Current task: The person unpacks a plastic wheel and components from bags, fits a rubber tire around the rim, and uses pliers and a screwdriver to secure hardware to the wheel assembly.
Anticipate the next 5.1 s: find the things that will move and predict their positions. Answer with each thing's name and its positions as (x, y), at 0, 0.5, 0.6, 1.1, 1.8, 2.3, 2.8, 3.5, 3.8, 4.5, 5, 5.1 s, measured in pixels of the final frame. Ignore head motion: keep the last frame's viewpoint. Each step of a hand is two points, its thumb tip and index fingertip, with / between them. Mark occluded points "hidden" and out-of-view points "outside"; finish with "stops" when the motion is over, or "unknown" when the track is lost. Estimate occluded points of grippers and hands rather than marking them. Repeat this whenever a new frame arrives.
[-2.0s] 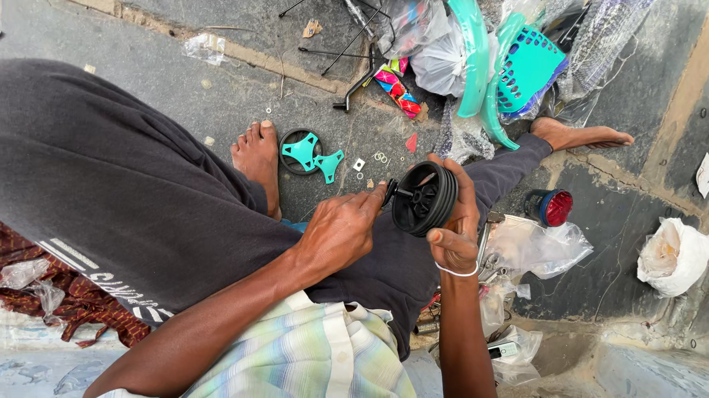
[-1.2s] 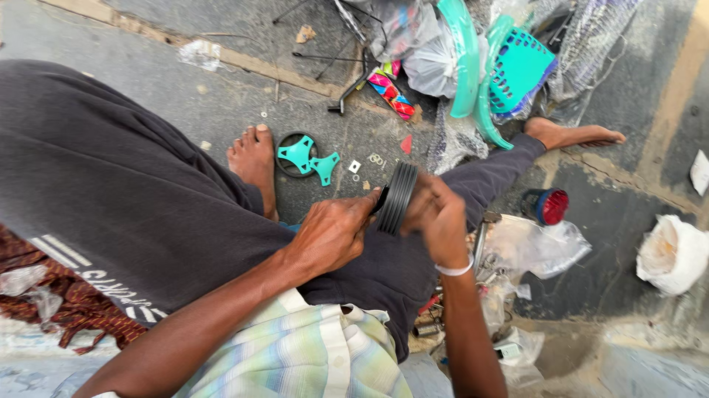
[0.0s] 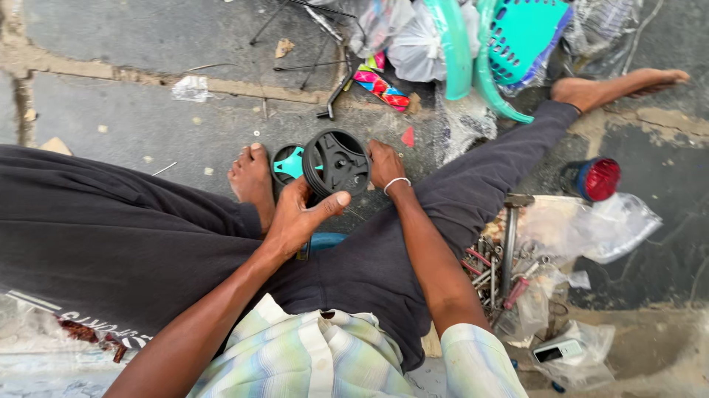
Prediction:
black plastic wheel with bracket: (337, 165) (354, 187) (356, 190) (362, 201) (372, 216) (374, 220) (295, 149) (336, 177) (343, 185) (337, 187) (342, 187) (356, 179)
small metal washer: hidden (360, 185) (364, 190) (368, 208) (382, 223) (339, 183) (299, 146) (343, 175) (350, 184) hidden hidden hidden
metal cotter pin: hidden hidden hidden hidden hidden hidden hidden hidden (371, 188) (347, 180) (349, 188) (350, 189)
left hand: (345, 199)/(340, 189) (363, 230)/(350, 205) (363, 234)/(351, 208) (367, 250)/(347, 228) (370, 264)/(345, 242) (374, 271)/(361, 240) (309, 184)/(299, 158) (319, 184)/(330, 197) (321, 188)/(328, 211) (327, 192)/(323, 219) (335, 190)/(329, 200) (344, 187)/(328, 182)
right hand: (371, 154)/(368, 142) (365, 193)/(363, 182) (370, 199)/(369, 187) (375, 212)/(375, 200) (385, 220)/(390, 214) (385, 233)/(386, 218) (382, 158)/(390, 160) (410, 167)/(405, 158) (388, 186)/(376, 179) (350, 183)/(355, 162) (538, 191)/(550, 170) (575, 241)/(586, 236)

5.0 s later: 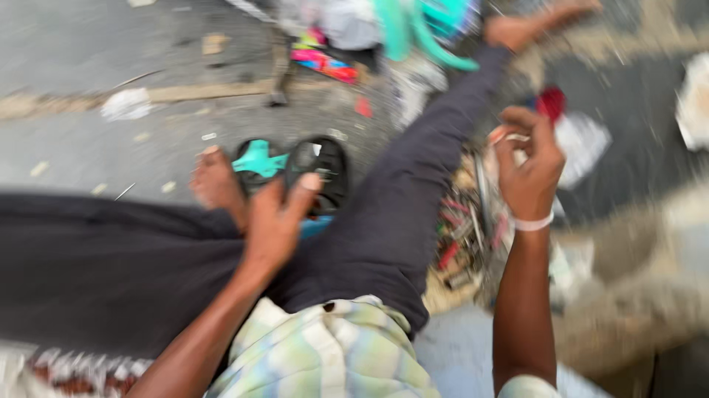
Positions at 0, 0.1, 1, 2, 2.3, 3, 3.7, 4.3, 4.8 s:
black plastic wheel with bracket: (318, 175) (330, 163) (323, 181) (322, 185) (328, 189) (347, 205) stops
pink-handled pliers: (461, 218) (461, 218) (454, 225) (380, 246) (363, 262) (366, 269) stops
metal cotter pin: (325, 173) (326, 175) (332, 186) (330, 187) hidden hidden hidden hidden hidden
left hand: (312, 179)/(309, 191) (320, 173)/(303, 173) (313, 177)/(314, 171) (316, 182)/(307, 170) (324, 197)/(300, 190) (345, 218)/(339, 192) (348, 223)/(339, 197) (345, 223)/(334, 194) (346, 219)/(337, 188)
right hand: (504, 134)/(510, 112) (549, 176)/(557, 169) (449, 230)/(448, 221) (406, 312)/(391, 291) (415, 329)/(389, 307) (408, 325)/(397, 316) (409, 327)/(389, 314) (412, 328)/(390, 316) (398, 322)/(392, 310)

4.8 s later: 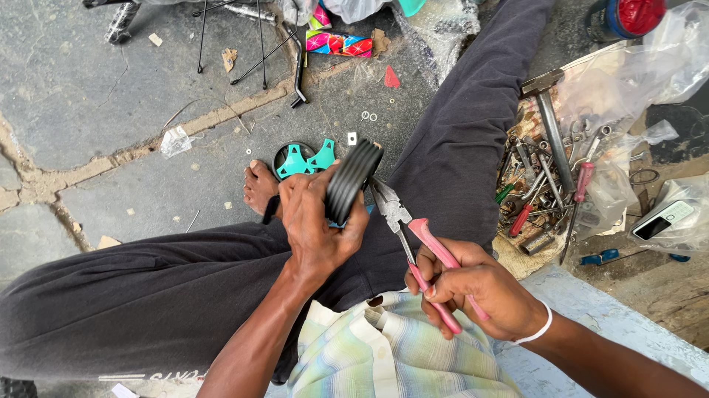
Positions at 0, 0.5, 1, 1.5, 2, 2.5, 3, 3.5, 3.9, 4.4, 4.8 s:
black plastic wheel with bracket: (353, 180) (354, 179) (357, 181) (349, 173) (373, 190) (343, 178) (346, 181) (348, 180) (335, 168) (312, 161) (285, 167)
pink-handled pliers: (413, 237) (410, 238) (411, 239) (427, 228) (432, 149) (450, 178) (410, 240) (409, 239) (396, 258) (388, 144) (382, 94)
small metal washer: hidden hidden hidden (351, 173) (373, 190) hidden hidden hidden hidden hidden hidden
metal cotter pin: hidden hidden hidden (359, 170) (382, 190) hidden hidden hidden hidden hidden (292, 166)
left hand: (358, 195)/(334, 166) (361, 194)/(336, 167) (366, 200)/(341, 172) (344, 175)/(335, 156) (358, 192)/(359, 174) (339, 190)/(322, 175) (347, 196)/(326, 170) (352, 197)/(327, 173) (337, 184)/(312, 169) (301, 171)/(292, 167) (276, 175)/(271, 157)
right hand: (436, 294)/(428, 281) (442, 301)/(415, 283) (435, 299)/(425, 288) (435, 290)/(428, 278) (401, 191)/(414, 185) (437, 219)/(437, 235) (421, 282)/(406, 283) (411, 277)/(414, 294) (425, 253)/(432, 292) (371, 140)/(385, 160) (460, 130)/(468, 118)

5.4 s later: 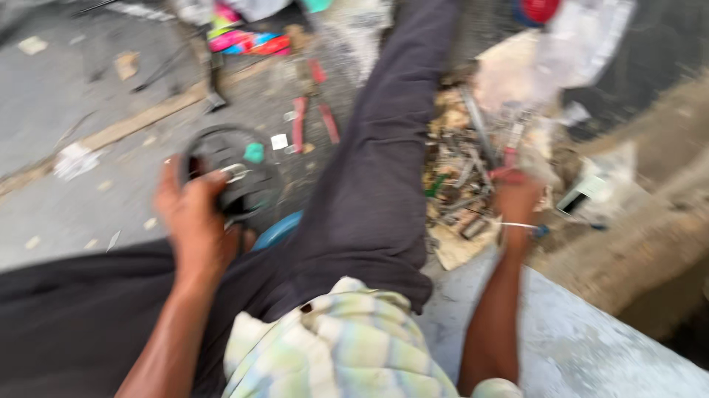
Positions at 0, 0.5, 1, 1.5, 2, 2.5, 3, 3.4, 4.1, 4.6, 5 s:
black plastic wheel with bracket: (229, 174) (306, 219) (306, 217) (304, 218) (304, 218) (270, 204) (255, 196) (261, 196) (192, 157) (210, 163) (222, 179)
pink-handled pliers: (309, 108) (309, 108) (309, 108) (309, 108) (309, 108) (309, 108) (309, 108) (309, 108) (312, 93) (337, 171) (304, 223)
red-handled screwdriver: (504, 177) (391, 148) (302, 165) (300, 161) (313, 170) (274, 276) (334, 240) (333, 214) (316, 77) stops
small metal washer: hidden (309, 220) (308, 218) (297, 214) (285, 209) (273, 204) hidden hidden (193, 156) hidden hidden
metal cotter pin: (264, 204) (318, 222) (318, 221) (312, 224) hidden hidden hidden hidden hidden hidden hidden
left hand: (214, 181)/(188, 159) (297, 220)/(285, 216) (296, 219)/(285, 216) (295, 220)/(284, 217) (296, 215)/(288, 212) (257, 204)/(254, 202) (257, 207)/(221, 194) (257, 200)/(222, 186) (177, 159)/(171, 156) (216, 177)/(178, 172) (230, 191)/(195, 178)
right hand: (498, 177)/(499, 179) (514, 88)/(475, 75) (438, 75)/(368, 117) (441, 74)/(367, 118) (415, 93)/(358, 135) (376, 324)/(353, 259) (346, 249)/(329, 238) (356, 232)/(329, 199) (306, 110)/(311, 109) (372, 228)/(357, 203) (347, 276)/(315, 271)

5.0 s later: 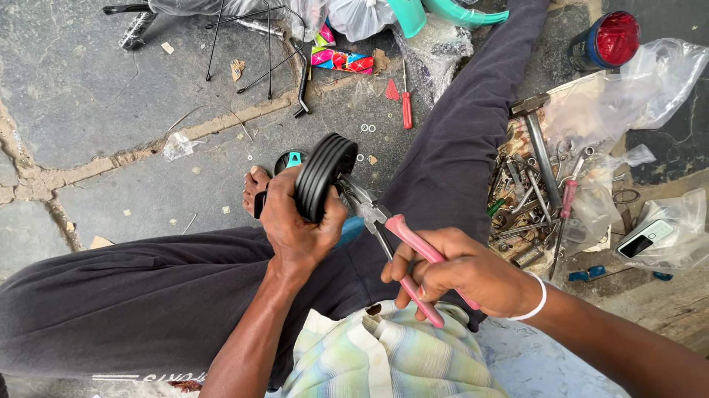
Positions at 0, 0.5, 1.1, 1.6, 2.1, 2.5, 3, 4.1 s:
black plastic wheel with bracket: (326, 177) (317, 189) (336, 173) (347, 170) (249, 133) (265, 137) (300, 155) (271, 148)
pink-handled pliers: (390, 230) (384, 254) (400, 224) (411, 204) (387, 97) (386, 113) stops
teal three-armed hub cap: (322, 165) (322, 165) (322, 165) (322, 165) (322, 165) (316, 158) (288, 164) (341, 147)
small metal washer: hidden hidden hidden hidden hidden (264, 136) (303, 155) (272, 147)
left hand: (328, 189)/(305, 173) (328, 200)/(300, 179) (344, 187)/(316, 162) (351, 185)/(326, 163) (239, 134)/(228, 135) (221, 137)/(238, 139) (259, 146)/(277, 156) (222, 156)/(245, 156)
right hand: (430, 288)/(396, 277) (435, 287)/(418, 279) (424, 285)/(414, 270) (429, 245)/(411, 222) (384, 118)/(390, 104) (330, 167)/(332, 142) (343, 171)/(357, 115) (362, 171)/(361, 138)

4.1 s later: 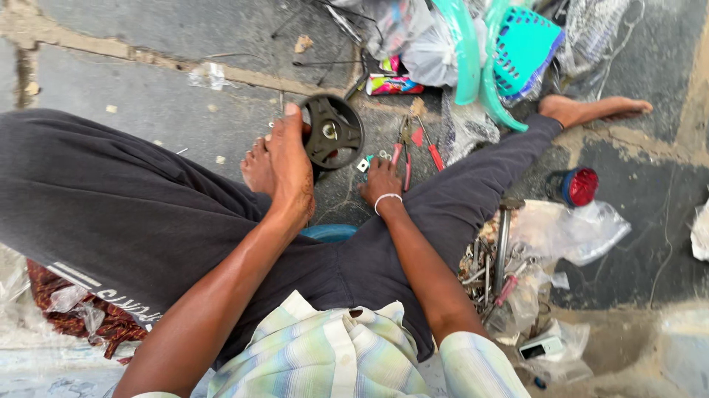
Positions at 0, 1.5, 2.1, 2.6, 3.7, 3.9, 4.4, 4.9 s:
black plastic wheel with bracket: (329, 132) (427, 281) (421, 282) (426, 324) (403, 300) (414, 306) (419, 339) (421, 346)
teal three-armed hub cap: (367, 161) (432, 396) outside outside (480, 364) (473, 368) (482, 389) (472, 395)
left hand: (290, 115)/(294, 125) (416, 336)/(403, 273) (414, 328)/(407, 274) (425, 367)/(421, 311) (398, 316)/(382, 281) (416, 355)/(397, 290) outside/(420, 328) outside/(420, 334)
right hand: (361, 190)/(374, 162) (451, 314)/(463, 292) (447, 304)/(470, 286) (453, 350)/(444, 278) (436, 305)/(428, 269) (428, 329)/(437, 265) (417, 371)/(434, 306) (425, 381)/(433, 311)

